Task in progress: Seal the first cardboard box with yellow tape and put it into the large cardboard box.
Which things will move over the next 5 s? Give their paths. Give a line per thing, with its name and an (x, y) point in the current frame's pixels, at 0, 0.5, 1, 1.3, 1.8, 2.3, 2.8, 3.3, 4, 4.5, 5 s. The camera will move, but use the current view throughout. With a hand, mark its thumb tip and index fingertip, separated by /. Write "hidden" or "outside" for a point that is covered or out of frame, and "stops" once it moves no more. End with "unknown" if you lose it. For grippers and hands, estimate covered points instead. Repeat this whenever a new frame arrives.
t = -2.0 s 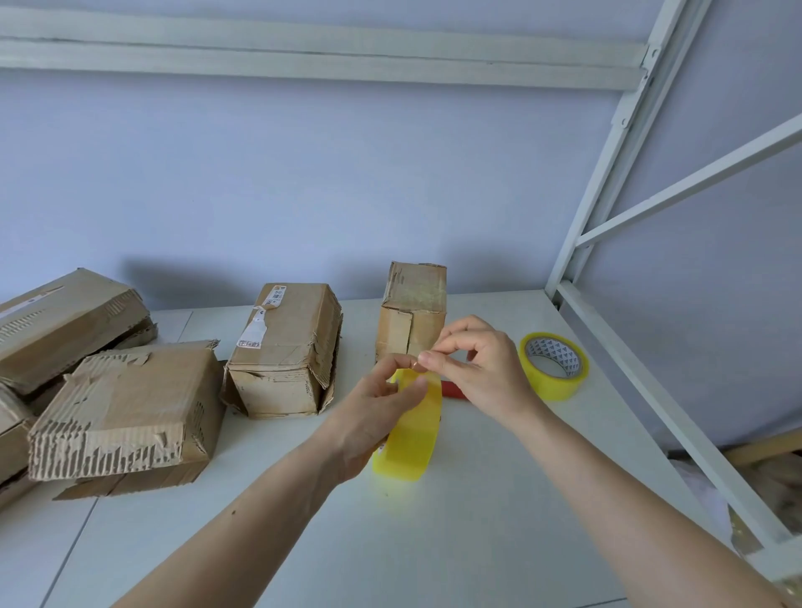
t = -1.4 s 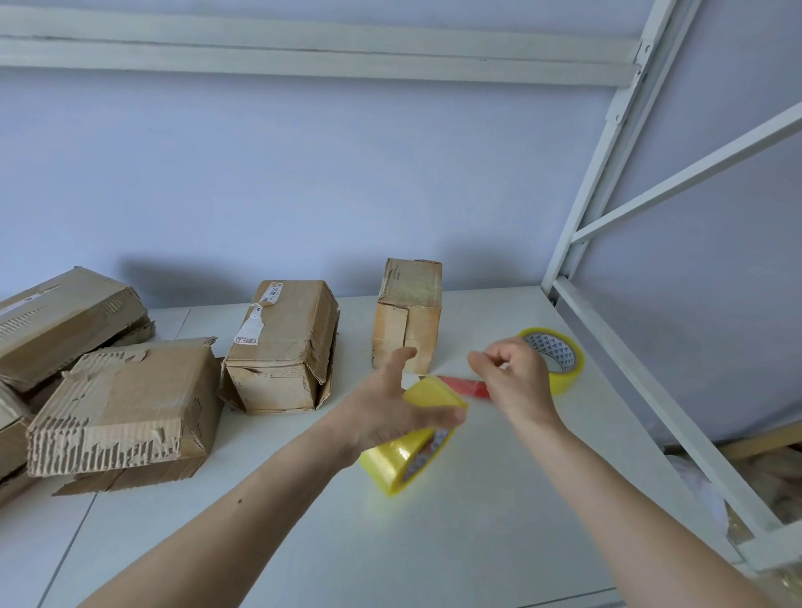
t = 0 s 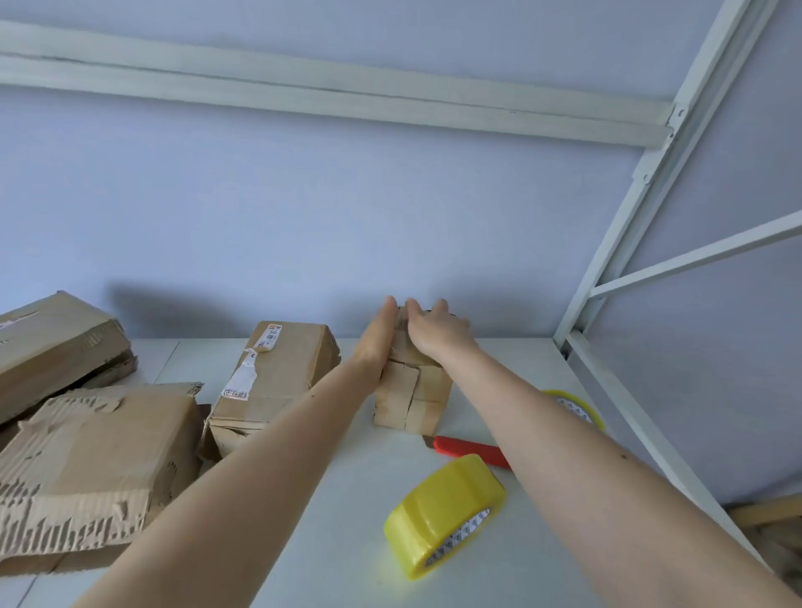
small narrow cardboard box: (415, 380) (417, 380) (420, 380) (411, 382) (378, 435) (351, 559) outside outside (332, 603) (335, 576) (334, 576)
left hand: (393, 299)/(421, 314) (396, 323)/(413, 331) (398, 318)/(413, 320) (387, 312)/(398, 309) (357, 319)/(386, 351) (311, 415)/(340, 424) (285, 463)/(334, 471) (287, 465)/(323, 479) (278, 456)/(334, 454) (280, 452)/(325, 459) (279, 445)/(310, 446)
right hand: (417, 298)/(438, 310) (420, 295)/(439, 319) (410, 307)/(441, 316) (399, 302)/(435, 308) (378, 302)/(397, 349) (329, 384)/(359, 416) (313, 439)/(348, 449) (317, 498)/(360, 447) (313, 427)/(361, 492) (310, 435)/(344, 436) (316, 459)/(344, 434)

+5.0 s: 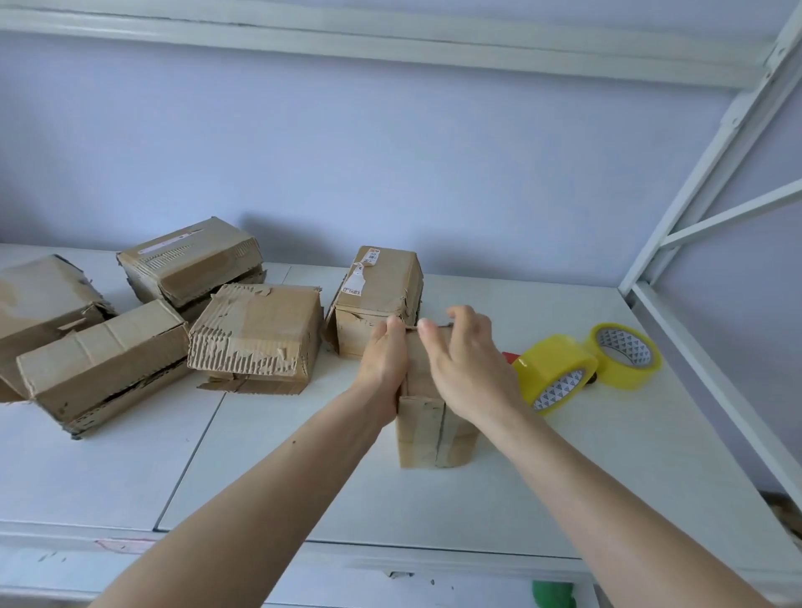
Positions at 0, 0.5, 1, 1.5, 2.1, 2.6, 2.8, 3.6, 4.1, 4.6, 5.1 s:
small narrow cardboard box: (436, 400) (416, 413) (417, 428) (421, 432) (425, 432) (424, 429) (426, 427) (64, 463) outside hidden hidden
left hand: (392, 320)/(411, 327) (384, 322)/(396, 339) (383, 344)/(396, 355) (381, 346)/(396, 354) (398, 328)/(415, 347) (390, 338)/(410, 356) (392, 337)/(410, 355) outside/(120, 372) outside outside unknown
right hand: (425, 322)/(440, 318) (395, 317)/(427, 353) (402, 341)/(418, 346) (410, 367)/(433, 354) (401, 320)/(419, 352) (406, 332)/(433, 343) (417, 335)/(450, 351) (49, 339)/(145, 327) outside outside outside

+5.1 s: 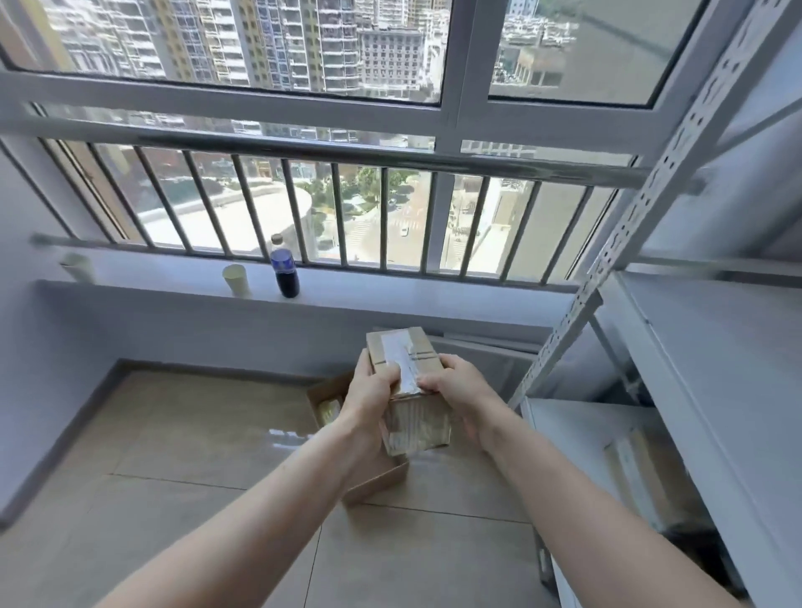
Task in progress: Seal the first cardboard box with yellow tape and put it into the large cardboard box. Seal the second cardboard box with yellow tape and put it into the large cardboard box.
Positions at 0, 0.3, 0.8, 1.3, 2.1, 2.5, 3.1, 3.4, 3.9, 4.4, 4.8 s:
small narrow cardboard box: (409, 390) (403, 310) (377, 322) (361, 389) (358, 400) (359, 397) (362, 382) (362, 382) (362, 382) hidden hidden
left hand: (397, 375)/(400, 350) (393, 330)/(394, 313) (371, 350)/(373, 340) (361, 401)/(360, 393) (360, 415)/(345, 399) (358, 409)/(348, 390) (351, 402)/(345, 398) (363, 379)/(361, 385) (459, 331)/(457, 335) (753, 343)/(750, 343) unknown
right hand: (419, 382)/(413, 366) (409, 333)/(400, 321) (379, 345)/(381, 340) (366, 403)/(370, 401) (368, 416)/(375, 413) (366, 411)/(374, 413) (361, 416)/(361, 417) (389, 399)/(389, 393) (470, 352)/(470, 353) (711, 410)/(738, 423) outside

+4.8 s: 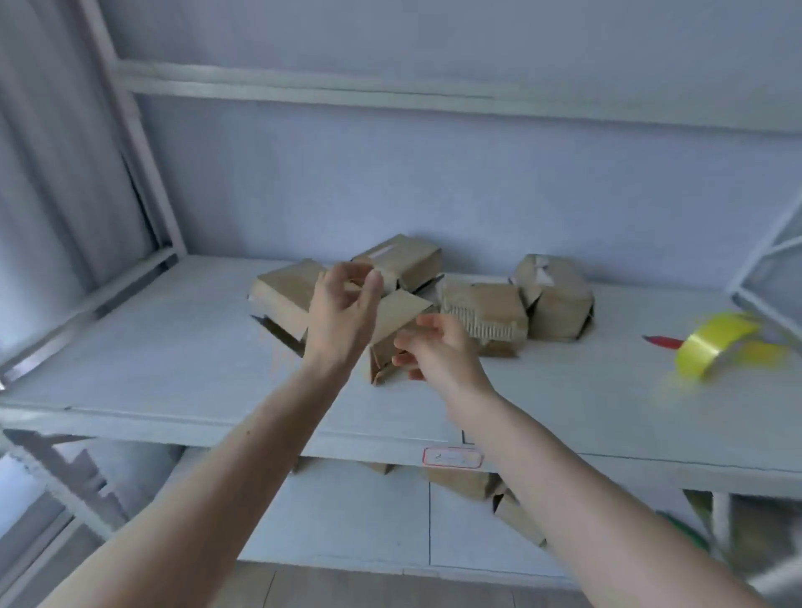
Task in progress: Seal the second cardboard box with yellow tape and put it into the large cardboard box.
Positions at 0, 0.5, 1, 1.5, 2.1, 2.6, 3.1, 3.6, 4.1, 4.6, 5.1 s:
thick yellow tape roll: (716, 347) (716, 347) (716, 347) (716, 347) (716, 347) (716, 347) (716, 347) (716, 347) (689, 358) (688, 341) (683, 220)
small cardboard box with torn white label: (553, 297) (553, 297) (557, 295) (576, 291) (606, 251) (593, 295) (612, 291) (643, 275) stops
left hand: (378, 269)/(376, 273) (531, 257)/(522, 258) (547, 268)/(536, 277) (570, 256)/(558, 259) (583, 224)/(568, 252) (549, 265)/(519, 300) (569, 286)/(530, 293) (694, 279)/(681, 290) (683, 304)/(679, 331) (676, 287)/(671, 309) (662, 184)/(668, 195)
right hand: (399, 334)/(414, 321) (563, 275)/(578, 271) (581, 278)/(580, 287) (591, 269)/(583, 285) (625, 232)/(596, 253) (619, 256)/(610, 300) (616, 277)/(619, 293) (722, 275)/(706, 305) (734, 292)/(706, 319) (693, 324)/(693, 341) (735, 231)/(666, 260)

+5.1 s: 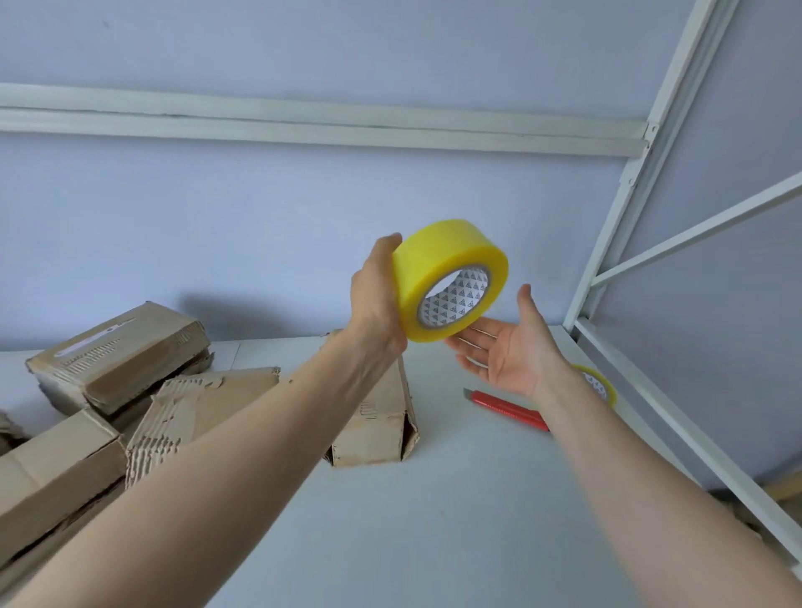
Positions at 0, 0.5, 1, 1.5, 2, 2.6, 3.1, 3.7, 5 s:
thick yellow tape roll: (449, 281) (412, 336) (411, 470) (391, 493) (382, 483) (387, 490) (374, 475) (372, 498) (368, 442)
small cardboard box with torn white label: (373, 414) (373, 414) (373, 414) (373, 414) (373, 414) (373, 414) (358, 378) (351, 378) (357, 344)
left hand: (402, 238)/(413, 254) (388, 266)/(396, 310) (427, 381)/(396, 393) (394, 407)/(392, 429) (386, 407)/(381, 429) (384, 409)/(378, 430) (394, 429)/(385, 421) (390, 431)/(385, 436) (389, 395)/(399, 408)
right hand: (520, 285)/(453, 325) (477, 289)/(476, 300) (415, 271)/(421, 292) (370, 309)/(374, 325) (361, 328)/(378, 338) (357, 318)/(376, 344) (351, 348)/(361, 328) (384, 383)/(372, 368) (350, 325)/(352, 317)

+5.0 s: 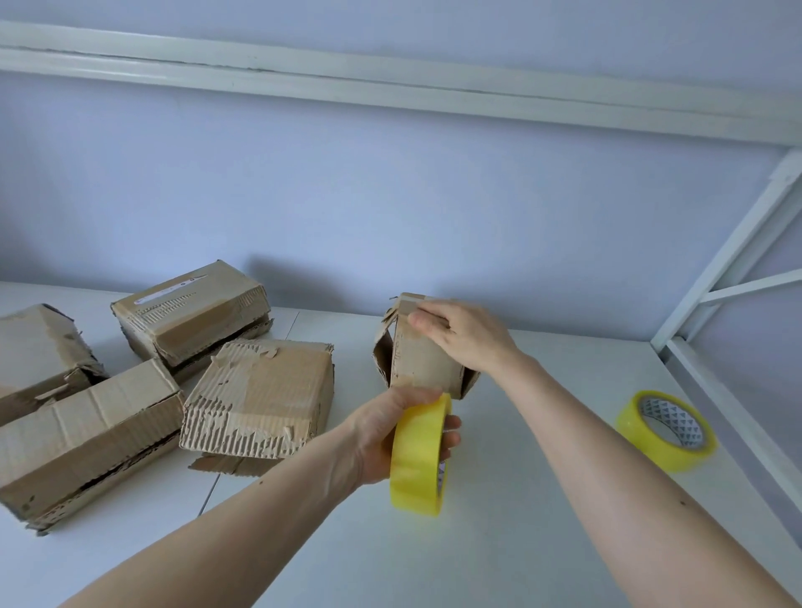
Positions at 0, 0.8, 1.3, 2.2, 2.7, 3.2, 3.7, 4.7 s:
thick yellow tape roll: (421, 454) (428, 443) (429, 426) (412, 457) (403, 474) (412, 512) (427, 489) (424, 474)
small cardboard box with torn white label: (426, 349) (440, 354) (435, 348) (441, 357) (455, 339) (445, 360) (434, 371) (433, 372)
left hand: (447, 399)/(455, 413) (471, 393)/(466, 403) (469, 422)/(467, 399) (443, 426)/(432, 383) (447, 432)/(436, 412) (463, 440)/(448, 442) (456, 420)/(450, 437) (447, 437)/(463, 433)
right hand: (412, 313)/(414, 304) (426, 290)/(460, 310) (407, 347)/(429, 286) (411, 330)/(441, 280) (429, 270)/(452, 269) (431, 288)/(452, 312) (426, 307)/(454, 324) (455, 381)/(455, 354)

